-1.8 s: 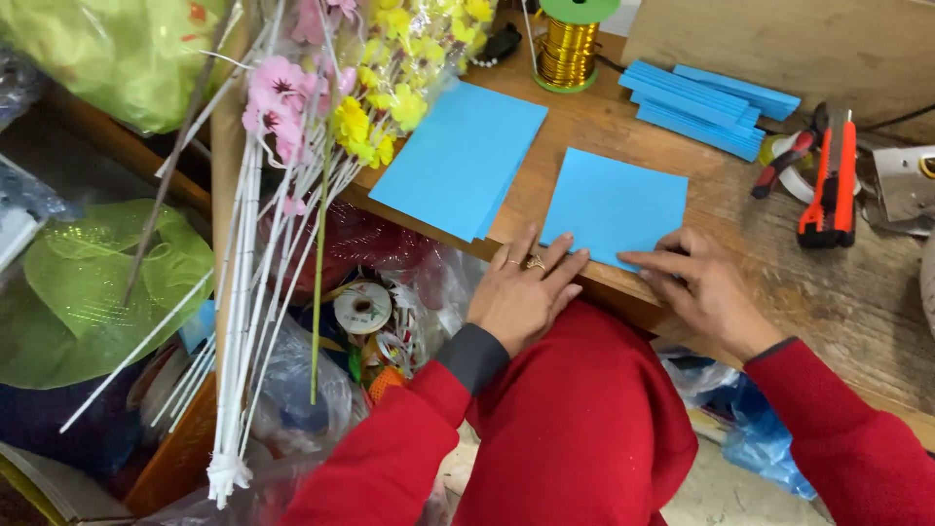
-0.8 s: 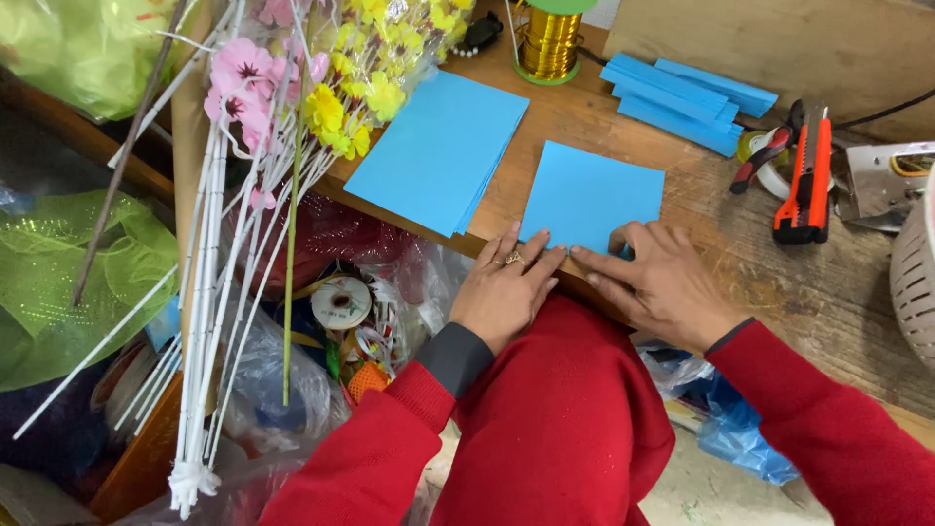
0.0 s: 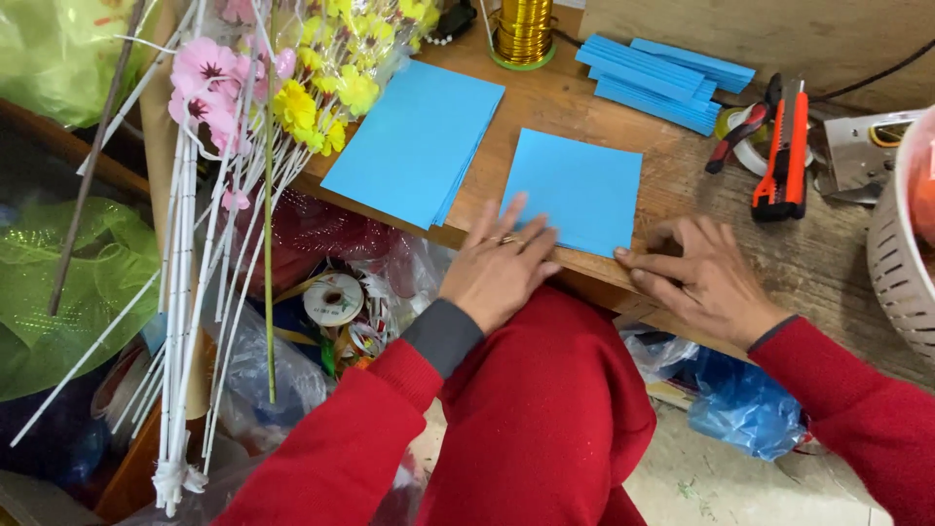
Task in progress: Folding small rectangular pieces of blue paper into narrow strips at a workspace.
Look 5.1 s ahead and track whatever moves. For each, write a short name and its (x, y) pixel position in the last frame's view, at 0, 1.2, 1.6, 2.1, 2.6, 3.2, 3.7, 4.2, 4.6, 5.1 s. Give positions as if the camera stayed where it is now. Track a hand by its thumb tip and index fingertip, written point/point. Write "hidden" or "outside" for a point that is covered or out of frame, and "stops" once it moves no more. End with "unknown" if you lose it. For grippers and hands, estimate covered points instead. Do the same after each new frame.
blue pleated paper sheet: (571, 191) (534, 200) (568, 189) (581, 193) (580, 197) stops
left hand: (559, 269)/(563, 230) (543, 225)/(526, 235) (544, 228)/(554, 209) (541, 234)/(547, 233) (547, 240)/(546, 230) (547, 244)/(545, 238) (546, 244)/(545, 240) (544, 245)/(540, 245) (655, 280)/(629, 243) (548, 288)/(540, 233)
right hand: (641, 277)/(618, 256) (550, 270)/(565, 225) (617, 238)/(610, 225) (610, 244)/(603, 229) (610, 242)/(605, 230) (605, 245)/(594, 233) (592, 266)/(574, 241) (655, 273)/(641, 253) stops

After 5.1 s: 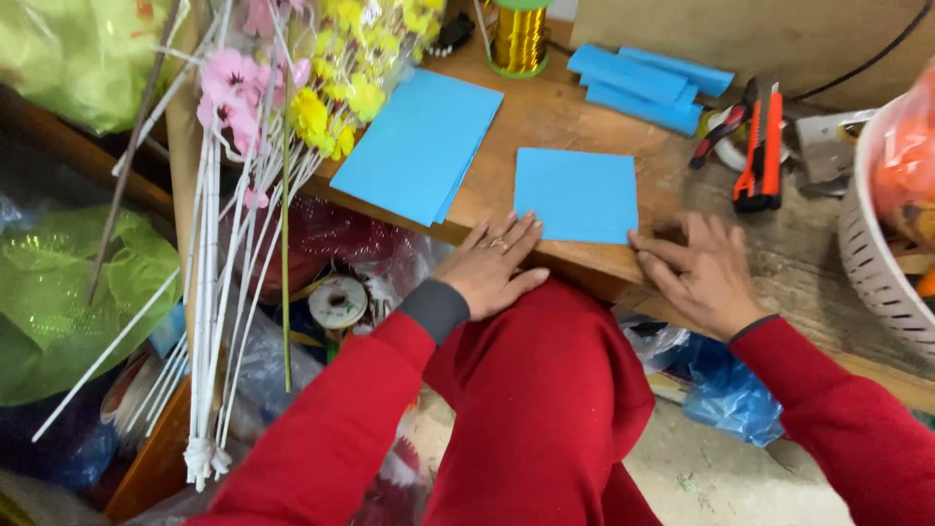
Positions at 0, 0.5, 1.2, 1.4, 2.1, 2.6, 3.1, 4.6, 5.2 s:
blue pleated paper sheet: (576, 196) (567, 204) (565, 188) (562, 193) (563, 197) (563, 197) (561, 197) (564, 201) (523, 176)
left hand: (548, 273)/(539, 226) (517, 276)/(481, 216) (544, 228)/(554, 221) (540, 222)/(549, 219) (544, 236)/(545, 226) (540, 235)/(545, 230) (527, 249)/(554, 230) (458, 287)/(504, 218) (558, 225)/(532, 227)
right hand: (647, 258)/(635, 242) (549, 247)/(551, 225) (605, 235)/(605, 211) (595, 231)/(591, 221) (590, 238)/(591, 226) (587, 242)/(581, 227) (578, 258)/(566, 242) (624, 267)/(618, 250) (549, 248)/(553, 218)

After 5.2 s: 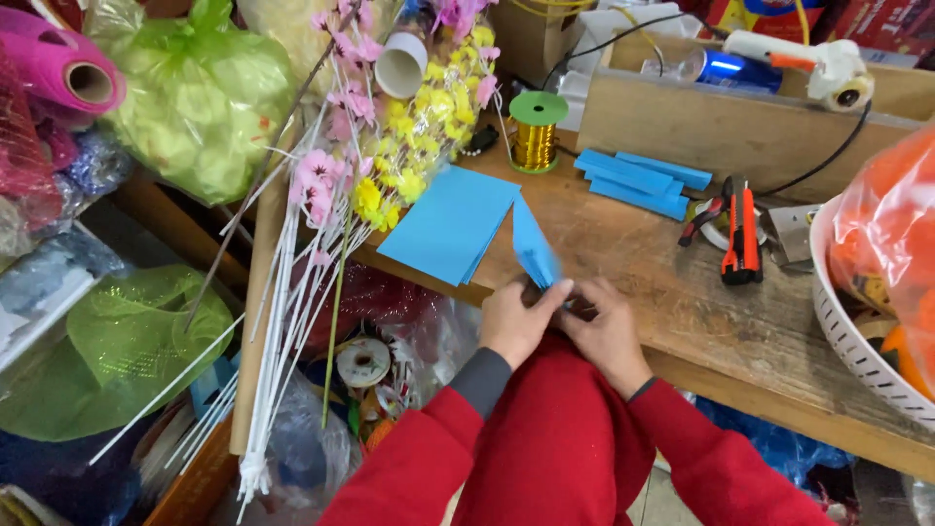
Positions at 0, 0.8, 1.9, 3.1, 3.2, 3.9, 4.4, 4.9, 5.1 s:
blue pleated paper sheet: (536, 248) (581, 268) (581, 272) (580, 269) (583, 268) (583, 270) (551, 244) (604, 267) (593, 266)
left hand: (565, 288)/(544, 291) (554, 297)/(569, 286) (557, 301)/(563, 294) (616, 312)/(608, 301) (639, 320)/(619, 306) (550, 323)/(538, 286) (591, 267)/(547, 251) (602, 302)/(570, 258) (599, 317)/(579, 270)
right hand: (558, 309)/(561, 284) (610, 305)/(603, 291) (608, 298)/(604, 287) (634, 318)/(630, 309) (635, 318)/(631, 308) (620, 316)/(619, 297) (578, 288)/(571, 275) (630, 286)/(665, 250) (622, 286)/(644, 254)

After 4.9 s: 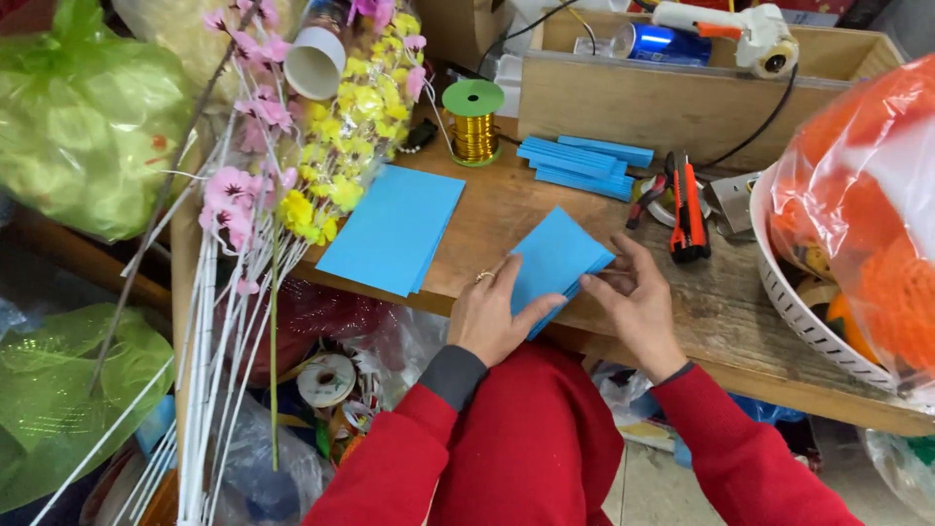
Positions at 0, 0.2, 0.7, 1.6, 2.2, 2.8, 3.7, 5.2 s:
blue pleated paper sheet: (555, 263) (544, 262) (545, 265) (533, 259) stops
left hand: (555, 301)/(520, 256) (557, 315)/(532, 267) (513, 297)/(526, 270) (504, 288)/(513, 268) (504, 288)/(509, 280) (510, 283)/(510, 277) (509, 288)/(511, 283) (501, 289)/(503, 285)
right hand: (584, 280)/(614, 238) (575, 281)/(594, 245) (549, 290)/(566, 243) (574, 278)/(567, 272) (553, 285)/(547, 274) (555, 281)/(551, 271) (540, 300)/(526, 278) (573, 287)/(560, 277)

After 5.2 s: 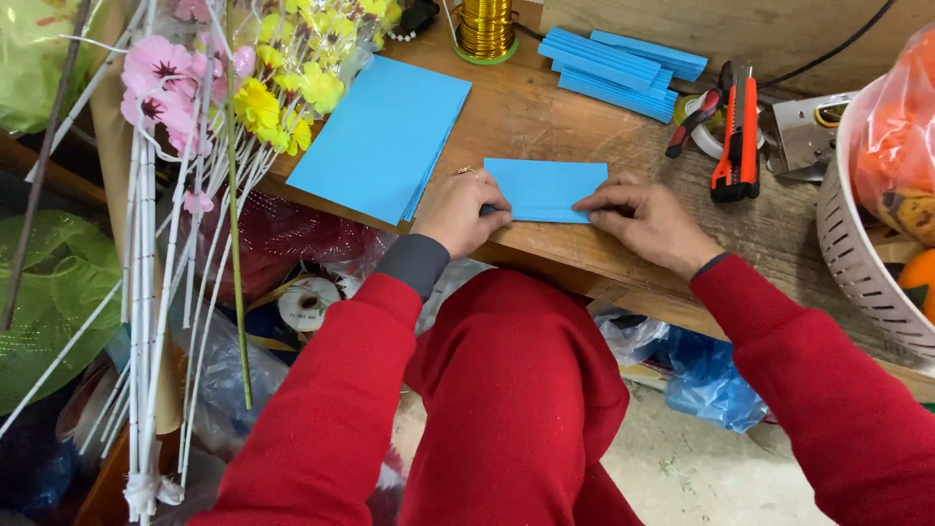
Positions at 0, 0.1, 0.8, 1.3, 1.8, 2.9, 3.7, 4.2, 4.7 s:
left hand: (507, 217)/(509, 213) (506, 216)/(508, 211) (506, 212)/(521, 212) (501, 214)/(522, 213) (621, 248)/(583, 214) (496, 236)/(462, 219) (510, 204)/(520, 175) (517, 221)/(535, 213) (530, 214)/(530, 208)
right hand: (593, 221)/(579, 208) (592, 221)/(579, 208) (561, 237)/(543, 212) (608, 239)/(592, 222) (617, 241)/(604, 224) (555, 232)/(553, 207) (574, 216)/(562, 200) (572, 226)/(568, 215) (577, 221)/(575, 209)

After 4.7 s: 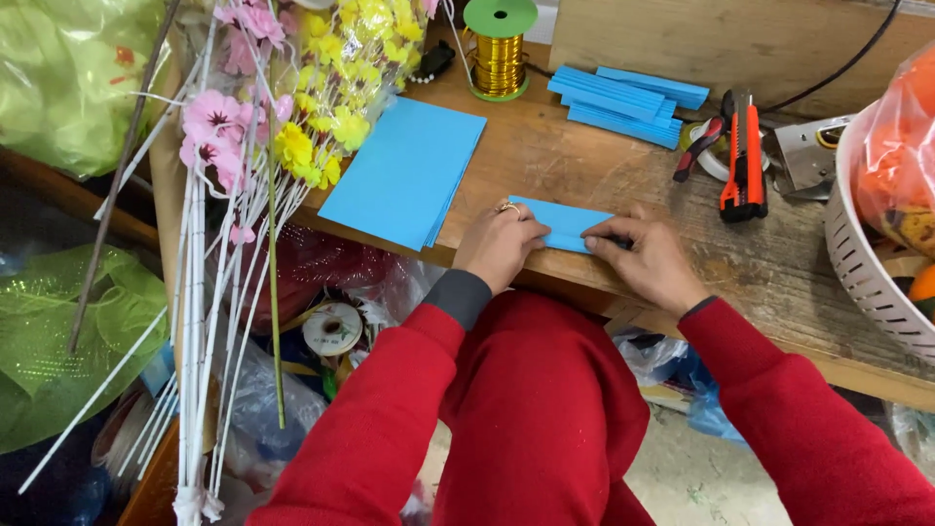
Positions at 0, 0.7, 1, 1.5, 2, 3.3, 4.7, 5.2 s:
left hand: (545, 240)/(545, 234) (539, 250)/(542, 242) (539, 249)/(542, 244) (538, 251)/(541, 248) (530, 250)/(544, 241) (521, 247)/(540, 247) (497, 271)/(498, 233) (495, 272)/(499, 235)
right hand: (591, 246)/(588, 235) (584, 255)/(582, 243) (584, 257)/(580, 245) (598, 260)/(590, 250) (598, 266)/(590, 257) (643, 289)/(617, 266) (566, 275)/(549, 242) (646, 289)/(626, 266)

